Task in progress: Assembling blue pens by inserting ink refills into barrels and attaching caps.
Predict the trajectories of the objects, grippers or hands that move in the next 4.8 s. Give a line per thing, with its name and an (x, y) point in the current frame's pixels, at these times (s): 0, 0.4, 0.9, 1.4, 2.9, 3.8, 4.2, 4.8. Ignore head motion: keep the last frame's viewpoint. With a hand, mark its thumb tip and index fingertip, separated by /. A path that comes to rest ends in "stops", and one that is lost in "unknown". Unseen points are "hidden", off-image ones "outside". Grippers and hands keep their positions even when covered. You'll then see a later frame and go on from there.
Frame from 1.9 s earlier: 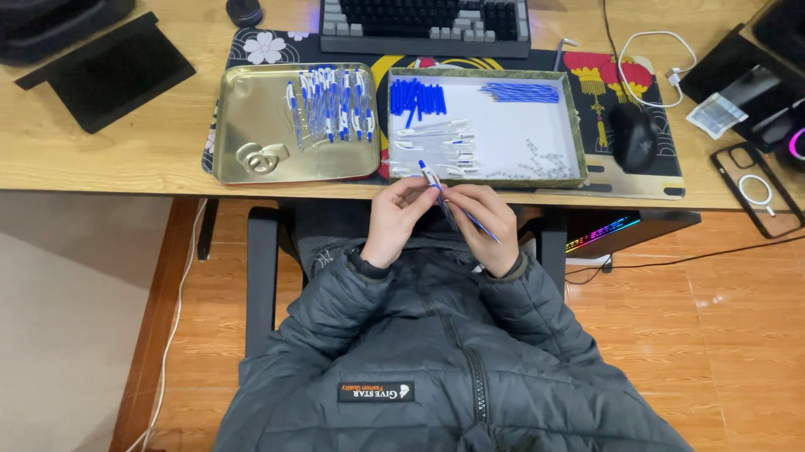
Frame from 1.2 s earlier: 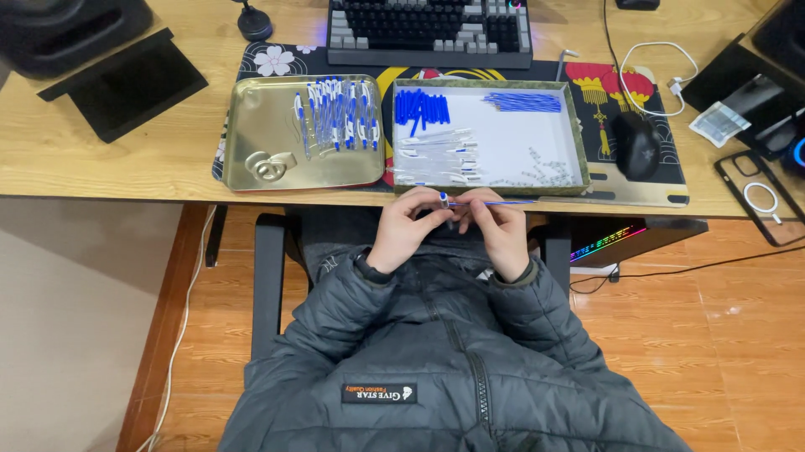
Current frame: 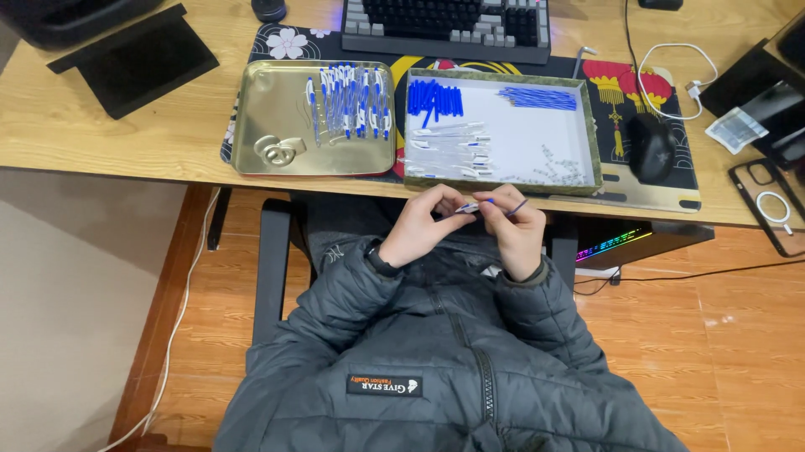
blue ink refill: (517, 208) (535, 209) (512, 210) (508, 212) (497, 104) (476, 186) (534, 146) (661, 137)
clear pen with white clip: (464, 210) (474, 212) (457, 209) (455, 218) (417, 182) (410, 186) (480, 159) (637, 100)
blue pen plunger cap: (485, 202) (501, 203) (483, 208) (481, 215) hidden (474, 114) stops
blue ink refill: hidden hidden hidden hidden hidden hidden (466, 182) (485, 190)
left hand: (470, 217)/(464, 205) (472, 222)/(475, 210) (472, 221)/(474, 208) (469, 225)/(471, 222) (434, 181)/(439, 186) (356, 191)/(398, 157) (453, 209)/(460, 203) (469, 220)/(479, 215)
right hand: (481, 202)/(477, 194) (503, 195)/(495, 190) (482, 202)/(479, 199) (481, 203)/(474, 201) (487, 100)/(478, 104) (455, 189)/(441, 178) (491, 143)/(478, 137) (638, 103)/(613, 96)

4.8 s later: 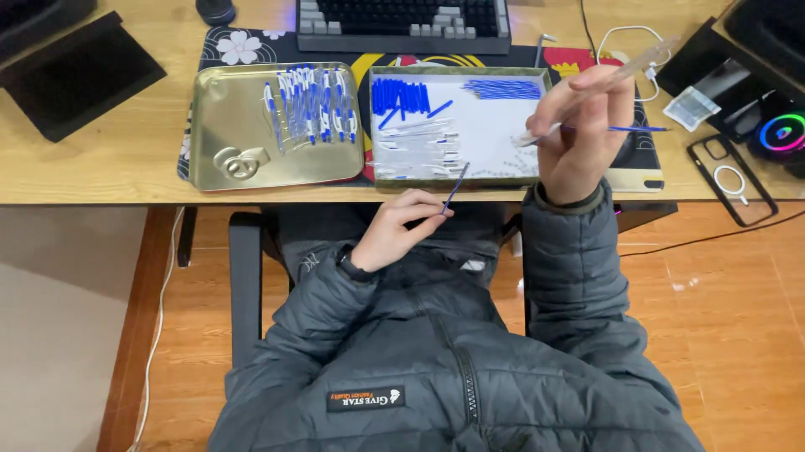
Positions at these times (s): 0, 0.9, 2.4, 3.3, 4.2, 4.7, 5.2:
blue ink refill: (623, 128) (546, 120) (495, 100) hidden (468, 106) (510, 102) (489, 179)
clear pen with white clip: (596, 92) (560, 121) (496, 86) (421, 131) hidden hidden hidden
clear pen with white clip: (273, 114) (273, 114) (273, 114) (273, 114) (274, 103) (259, 109) (443, 195)
blue pen plunger cap: hidden hidden hidden hidden (269, 78) (262, 81) (467, 174)
left hand: (442, 219)/(451, 212) (444, 207)/(452, 201) (448, 230)/(462, 217) (450, 237)/(461, 227) (292, 118)/(287, 118) (256, 129)/(248, 106) (438, 211)/(444, 189)
right hand: (597, 95)/(573, 88) (539, 130)/(578, 134) (499, 99)/(505, 101) (434, 122)/(436, 118) (466, 109)/(458, 118) (501, 102)/(486, 109) (460, 183)/(452, 174)

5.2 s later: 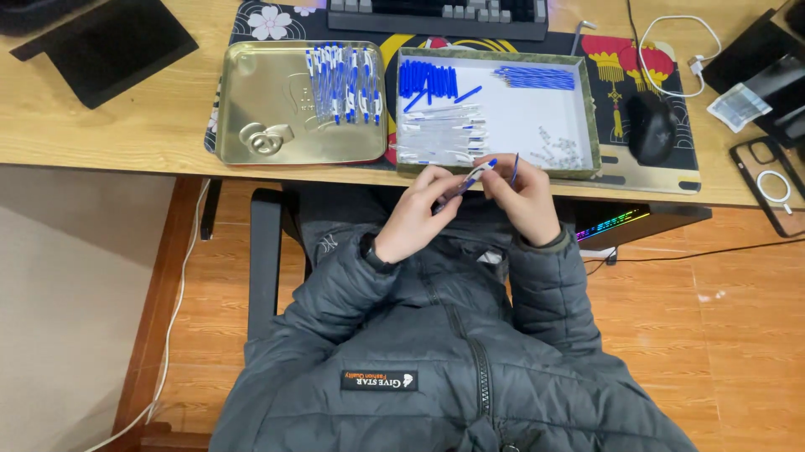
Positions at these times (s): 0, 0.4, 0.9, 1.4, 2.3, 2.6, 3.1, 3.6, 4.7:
blue ink refill: (514, 169) (517, 145) (504, 175) (489, 186) (490, 204) (480, 209) (500, 193) (495, 185) (476, 34)
clear pen with white clip: (465, 183) (448, 174) (443, 169) (440, 167) (443, 179) (444, 177) (446, 182) (450, 187) (458, 188)
blue pen plunger cap: (492, 163) (474, 148) (459, 150) (453, 149) (428, 142) (429, 146) (436, 160) (464, 177) (440, 64)
left hand: (460, 199)/(467, 177) (450, 182)/(453, 172) (439, 171)/(441, 171) (433, 167)/(443, 168) (440, 171)/(439, 158) (439, 171)/(437, 159) (451, 182)/(449, 168) (459, 194)/(447, 184) (463, 194)/(470, 186)
right hand: (484, 172)/(476, 162) (507, 153)/(484, 151) (488, 174)/(467, 184) (476, 186)/(459, 196) (460, 185)/(450, 176) (455, 189)/(446, 176) (472, 181)/(457, 178) (460, 185)/(460, 171) (441, 58)/(448, 60)

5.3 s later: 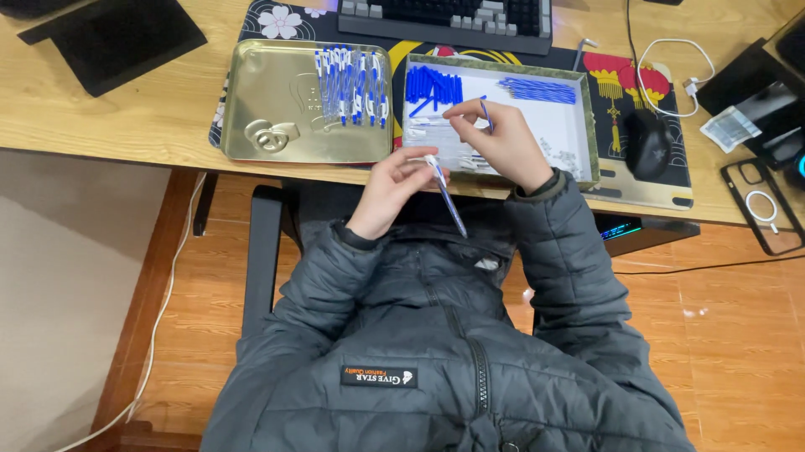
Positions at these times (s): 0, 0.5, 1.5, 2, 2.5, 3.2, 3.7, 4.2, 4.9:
blue ink refill: (484, 113) (496, 155) (545, 119) (536, 107) (491, 140) (502, 112) (507, 97) (488, 113) (460, 138)
clear pen with white clip: (447, 196) (456, 138) (503, 80) (540, 115) (471, 121) (539, 70) (516, 92) (488, 126) (453, 142)
left hand: (433, 171)/(438, 148) (426, 166)/(435, 162) (439, 180)/(445, 178) (437, 176)/(446, 173) (439, 177)/(447, 174) (433, 172)/(448, 181) stops
right hand: (454, 120)/(446, 109) (441, 152)/(443, 143) (478, 118)/(483, 128) (528, 127)/(534, 134) (465, 149)/(463, 138) (546, 85)/(560, 91) (505, 99)/(505, 98) (487, 117)/(512, 139) (457, 153)/(461, 147)

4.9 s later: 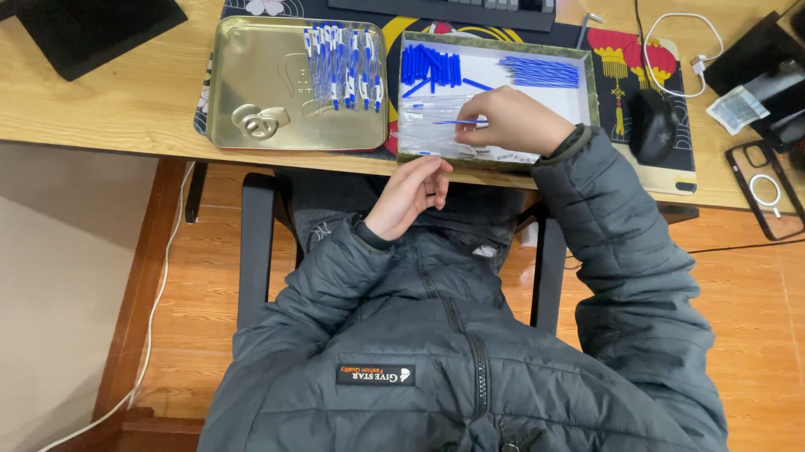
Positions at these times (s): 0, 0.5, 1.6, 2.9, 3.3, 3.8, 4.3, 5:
blue ink refill: (460, 122) (462, 125) (526, 213) (523, 193) (545, 195) (534, 197) (519, 205) (503, 218)
clear pen with white clip: (311, 62) (311, 62) (306, 68) (478, 216) (466, 196) (456, 183) (460, 185) (463, 186)
blue pen plunger cap: hidden hidden hidden (509, 202) (493, 180) (478, 165) (453, 153) (446, 154)
left hand: (437, 161)/(450, 173) (431, 160)/(447, 165) (333, 106)/(322, 89) (478, 227)/(487, 211) (471, 204)/(474, 188) (465, 189)/(467, 178) (463, 181)/(462, 166) (461, 183)/(457, 170)
right hand: (457, 138)/(461, 132) (456, 152)/(462, 135) (512, 223)/(500, 222) (506, 205)/(490, 196) (528, 191)/(508, 192) (514, 186)/(507, 176) (490, 192)/(488, 181) (475, 196)/(472, 188)

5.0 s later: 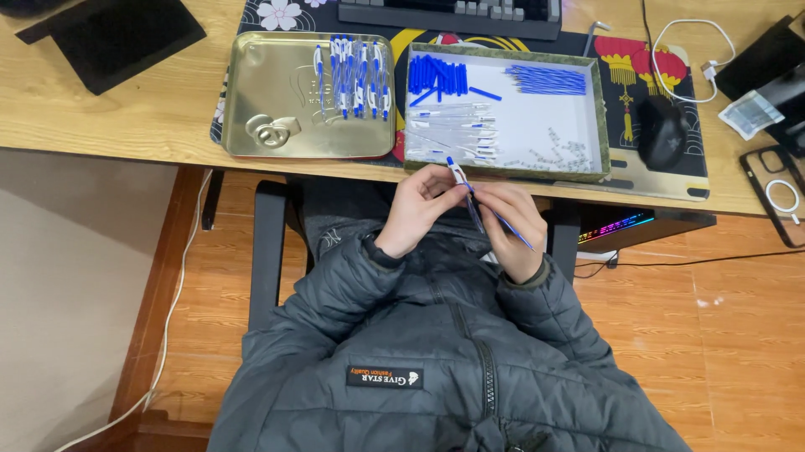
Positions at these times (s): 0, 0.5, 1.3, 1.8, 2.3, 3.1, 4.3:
blue ink refill: (506, 223) (491, 227) (510, 218) (529, 212) (520, 212) (628, 138) (488, 64)
clear pen with white clip: (467, 192) (459, 187) (468, 195) (471, 201) (474, 210) (479, 210) (482, 213)
blue pen plunger cap: (450, 161) (441, 158) (459, 176) (464, 190) (487, 204) (564, 131) hidden
left hand: (466, 189)/(462, 176) (456, 184)/(451, 173) (473, 199)/(467, 180) (479, 210)/(474, 191) (480, 217)/(472, 207) (483, 216)/(488, 206) (482, 221)/(492, 211)
right hand: (478, 202)/(475, 194) (470, 204)/(466, 194) (479, 200)/(478, 194) (498, 199)/(483, 198) (479, 208)/(481, 197) (570, 134)/(569, 124) (500, 89)/(499, 99)

